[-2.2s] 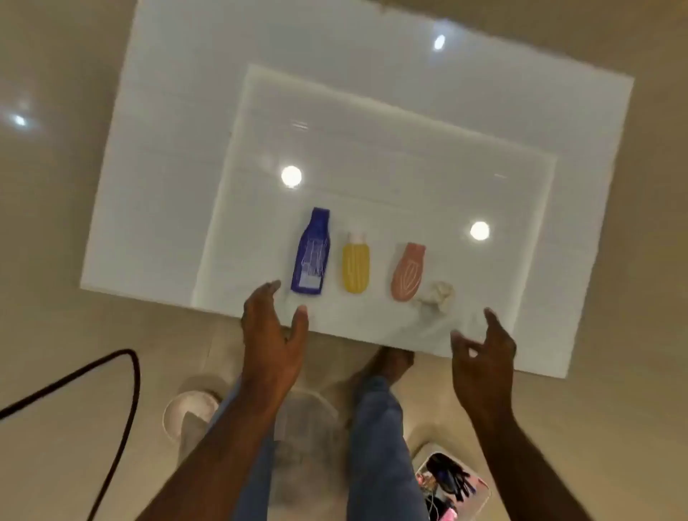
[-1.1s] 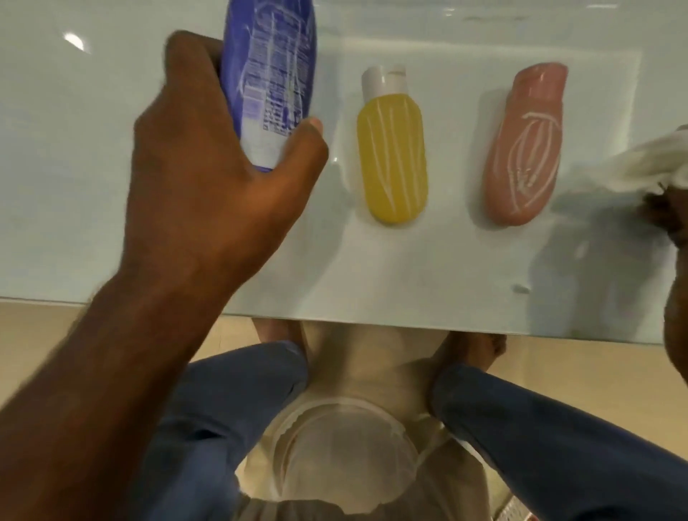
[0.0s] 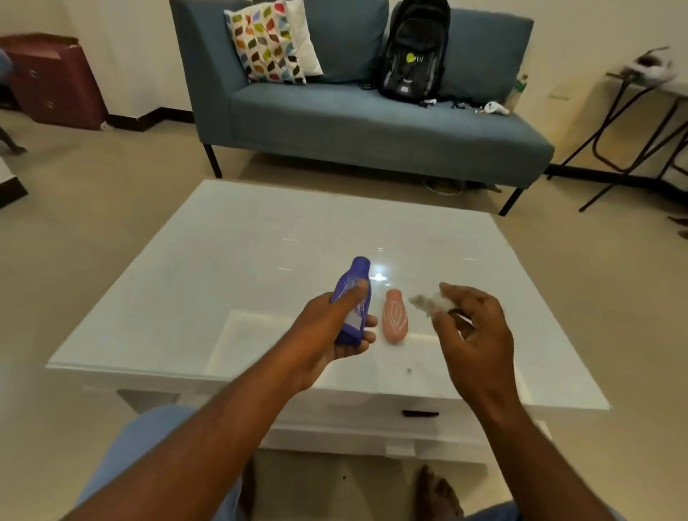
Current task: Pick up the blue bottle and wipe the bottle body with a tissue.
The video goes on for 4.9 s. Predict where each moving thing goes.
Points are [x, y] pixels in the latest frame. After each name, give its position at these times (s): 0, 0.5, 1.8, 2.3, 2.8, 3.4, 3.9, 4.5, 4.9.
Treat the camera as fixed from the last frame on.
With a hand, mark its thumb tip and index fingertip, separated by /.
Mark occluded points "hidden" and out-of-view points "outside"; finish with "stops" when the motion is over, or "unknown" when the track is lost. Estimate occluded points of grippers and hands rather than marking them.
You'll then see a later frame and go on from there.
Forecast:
blue plastic bottle: [350, 302] [378, 303] [385, 324] [386, 321] [384, 321] [378, 305] [372, 304] [381, 322] [376, 321]
crumpled white tissue: [433, 303] [415, 284] [416, 299] [418, 297] [418, 293] [365, 336] [359, 338] [400, 292] [387, 298]
left hand: [364, 285]/[362, 299] [358, 272]/[384, 306] [354, 286]/[398, 316] [362, 282]/[393, 311] [354, 283]/[390, 318] [357, 282]/[385, 315] [333, 277]/[381, 305] [354, 285]/[396, 326] [355, 285]/[389, 325]
right hand: [437, 309]/[442, 286] [422, 289]/[432, 270] [418, 301]/[415, 287] [416, 297]/[414, 284] [415, 294]/[415, 281] [378, 341]/[366, 330] [371, 341]/[360, 326] [402, 303]/[398, 290] [393, 314]/[388, 294]

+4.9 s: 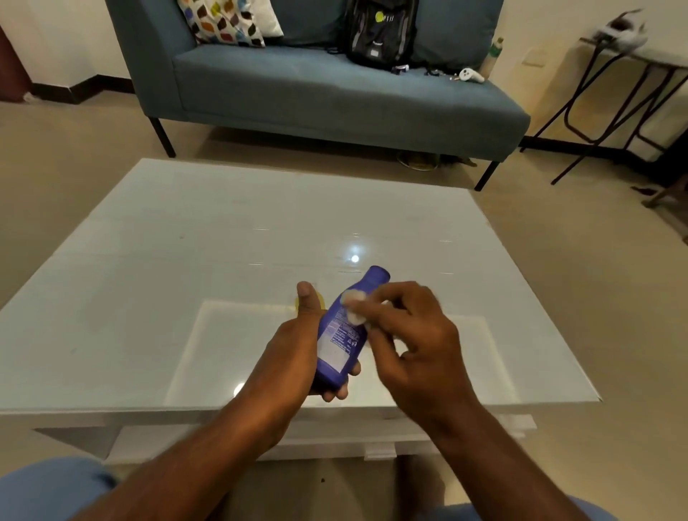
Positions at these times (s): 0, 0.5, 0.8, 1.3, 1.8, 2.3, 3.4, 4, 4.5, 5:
blue plastic bottle: [344, 331] [350, 322] [341, 305] [340, 309] [347, 315] [350, 322] [320, 313] [330, 322] [329, 324] [307, 309]
crumpled white tissue: [355, 306] [378, 287] [340, 330] [349, 322] [369, 294] [368, 288] [308, 355] [328, 335] [374, 289] [365, 358]
left hand: [313, 291]/[359, 336] [332, 303]/[357, 331] [318, 294]/[351, 320] [321, 297]/[354, 324] [330, 300]/[368, 332] [347, 298]/[354, 307] [301, 284]/[333, 304] [306, 293]/[333, 314] [311, 286]/[332, 304] [287, 277]/[308, 294]
right hand: [364, 324]/[356, 299] [383, 309]/[382, 280] [357, 338]/[347, 320] [369, 332]/[354, 310] [382, 312]/[374, 287] [381, 308]/[374, 283] [327, 367]/[310, 352] [345, 348]/[332, 337] [359, 334]/[345, 324] [434, 302]/[424, 296]

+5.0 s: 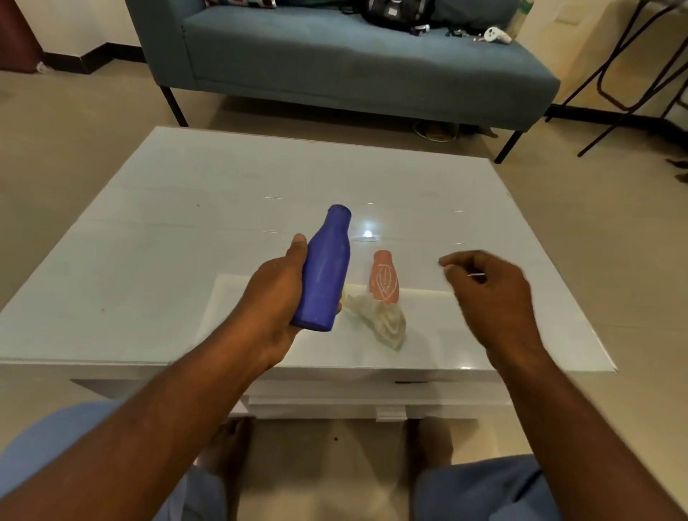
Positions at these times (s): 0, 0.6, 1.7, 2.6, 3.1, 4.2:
blue plastic bottle: [325, 271] [333, 277] [337, 290] [348, 287] [354, 276] [304, 305]
crumpled white tissue: [382, 319] [373, 320] [358, 256] [364, 304] [375, 320] [295, 367]
left hand: [305, 238]/[325, 256] [316, 252]/[332, 265] [332, 245]/[348, 286] [331, 252]/[346, 272] [338, 247]/[351, 262] [309, 279]/[328, 303]
right hand: [451, 268]/[441, 262] [372, 313]/[373, 308] [324, 321]/[334, 305] [371, 282]/[363, 263] [365, 294]/[368, 276] [313, 350]/[310, 342]

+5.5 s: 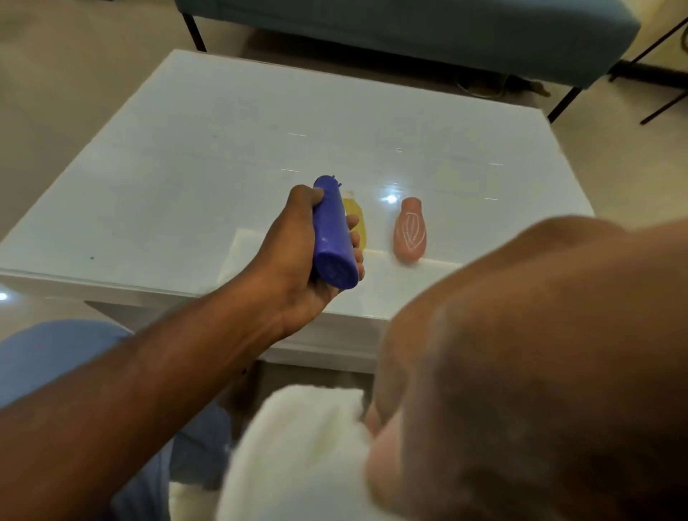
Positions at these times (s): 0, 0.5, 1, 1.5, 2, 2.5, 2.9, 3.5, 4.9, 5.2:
blue plastic bottle: [332, 233] [341, 242] [351, 252] [339, 246] [354, 242] [307, 210] [305, 204] [303, 197] [375, 255] [382, 239]
crumpled white tissue: hidden [355, 256] [369, 237] [364, 238] [377, 236] [370, 236] [363, 244] [345, 269] [401, 229] [424, 199]

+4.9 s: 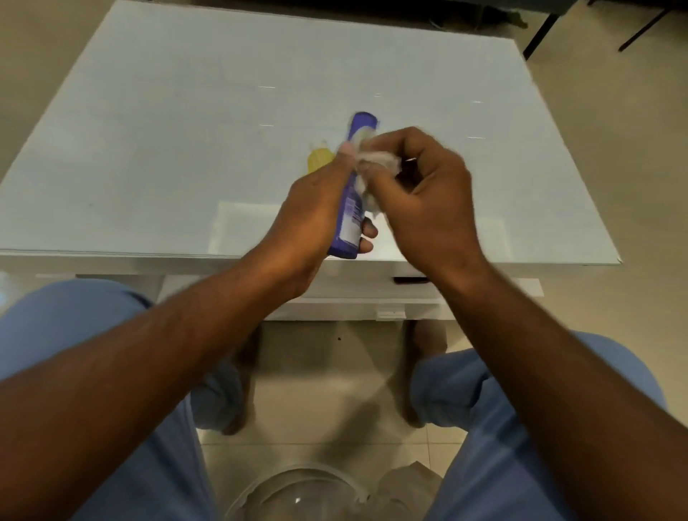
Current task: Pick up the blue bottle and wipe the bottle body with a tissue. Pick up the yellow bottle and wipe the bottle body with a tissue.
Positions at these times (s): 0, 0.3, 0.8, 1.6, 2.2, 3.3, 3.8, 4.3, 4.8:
blue plastic bottle: [351, 193] [356, 177] [355, 182] [345, 187] [300, 149] [260, 171] [253, 166] [255, 167] [264, 167]
crumpled white tissue: [373, 164] [393, 132] [394, 144] [375, 159] [353, 195] [416, 149] [400, 153] stops
left hand: [345, 148]/[366, 179] [335, 139]/[369, 169] [338, 143]/[362, 169] [346, 147]/[350, 176] [290, 119]/[302, 135] [273, 222]/[265, 155] [248, 213]/[260, 174] [249, 218]/[261, 178] [270, 215]/[278, 177]
right hand: [374, 164]/[373, 160] [389, 132]/[390, 127] [390, 144]/[387, 141] [371, 161]/[367, 155] [354, 188]/[345, 183] [426, 138]/[421, 128] [410, 144]/[406, 132] stops

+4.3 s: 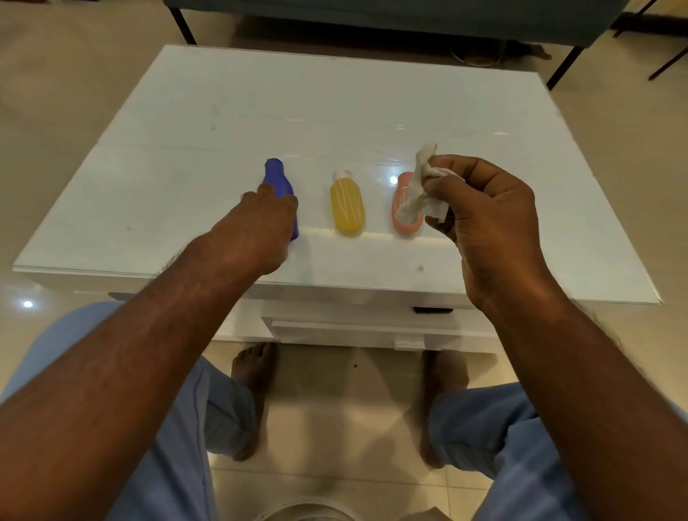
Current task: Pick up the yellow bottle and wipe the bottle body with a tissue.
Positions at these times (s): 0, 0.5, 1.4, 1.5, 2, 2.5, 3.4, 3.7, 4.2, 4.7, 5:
crumpled white tissue: [424, 186] [423, 186] [411, 193] [412, 191] [422, 184] [388, 201] [352, 213] [396, 185] [349, 223] [362, 206] [337, 244]
yellow bottle with white cap: [346, 204] [346, 204] [346, 204] [346, 204] [377, 190] [379, 243] [352, 228] [372, 250] [350, 238] [351, 243] [348, 228]
left hand: [271, 244]/[284, 206] [292, 242]/[301, 205] [372, 216]/[365, 184] [371, 212]/[351, 174] [389, 208]/[363, 146] [394, 246]/[383, 227] [345, 166]/[392, 187] [373, 191]/[401, 241] [339, 158]/[381, 198] [335, 159]/[393, 214] [316, 152]/[369, 211]
right hand: [434, 179]/[429, 169] [432, 181]/[428, 169] [422, 183]/[416, 170] [426, 181]/[420, 168] [433, 177]/[428, 160] [403, 212]/[388, 196] [368, 236]/[357, 224] [401, 207]/[393, 190] [363, 247]/[347, 231] [380, 228]/[368, 218] [357, 257]/[340, 248]

